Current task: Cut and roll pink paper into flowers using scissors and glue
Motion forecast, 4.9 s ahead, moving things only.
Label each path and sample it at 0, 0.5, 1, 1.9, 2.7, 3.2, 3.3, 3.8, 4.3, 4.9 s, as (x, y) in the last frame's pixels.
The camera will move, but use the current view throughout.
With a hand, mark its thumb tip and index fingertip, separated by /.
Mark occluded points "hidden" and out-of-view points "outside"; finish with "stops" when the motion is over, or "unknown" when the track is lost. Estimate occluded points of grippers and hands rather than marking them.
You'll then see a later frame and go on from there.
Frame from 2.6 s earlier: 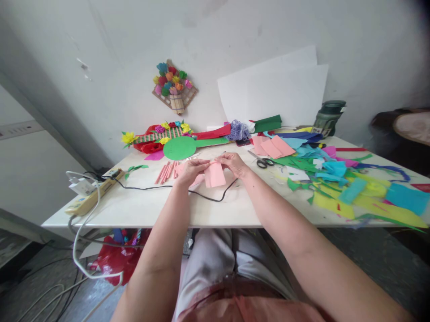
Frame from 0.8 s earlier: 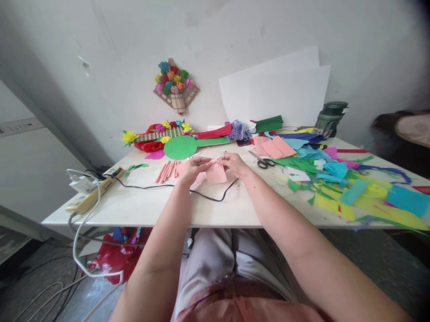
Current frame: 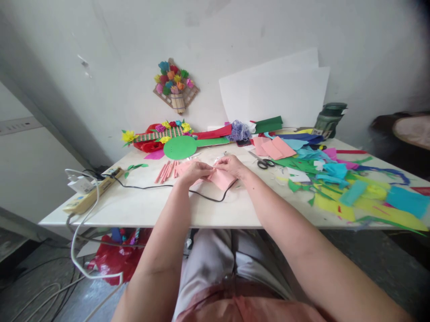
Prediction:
pink paper strip: (220, 177) (210, 158) (204, 156) (206, 158) (208, 161) stops
white hot glue gun: hidden (226, 161) (224, 160) (226, 149) stops
left hand: (216, 171)/(214, 173) (202, 158)/(202, 159) (197, 155)/(197, 157) (197, 157)/(196, 158) stops
right hand: (213, 167)/(214, 167) (226, 162)/(226, 158) (229, 166)/(229, 159) (218, 156)/(223, 161) (215, 160)/(222, 163) stops

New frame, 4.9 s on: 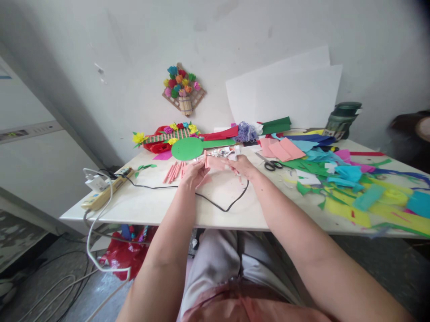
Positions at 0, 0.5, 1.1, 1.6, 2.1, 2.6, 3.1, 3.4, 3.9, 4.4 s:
pink paper strip: (215, 163) (216, 162) (215, 162) (214, 162) (212, 163) (211, 162) (209, 162) (209, 162) (206, 161) (206, 161)

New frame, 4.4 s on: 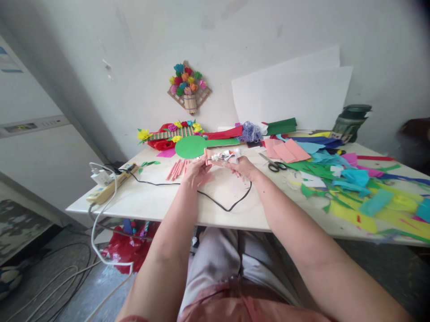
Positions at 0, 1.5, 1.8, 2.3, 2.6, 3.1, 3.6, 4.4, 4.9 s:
pink paper strip: (210, 159) (209, 158) (210, 159) (212, 160) (212, 160) (214, 159) (207, 156) (218, 160) (227, 169)
white hot glue gun: (228, 156) (228, 156) (230, 156) (231, 154) (231, 154) (235, 152) (236, 157) (233, 164) hidden
left hand: (205, 159)/(206, 157) (205, 157)/(204, 156) (205, 158)/(205, 156) (206, 160)/(206, 157) (206, 159)/(206, 157) (206, 159)/(207, 157) (200, 155)/(200, 154) (210, 158)/(209, 156) (220, 164)/(221, 162)
right hand: (222, 165)/(231, 169) (222, 166)/(231, 170) (221, 165)/(231, 168) (222, 163)/(233, 168) (222, 164)/(232, 168) (226, 158)/(233, 164) (239, 162)/(239, 160) (235, 160)/(234, 157) (225, 161)/(226, 164)

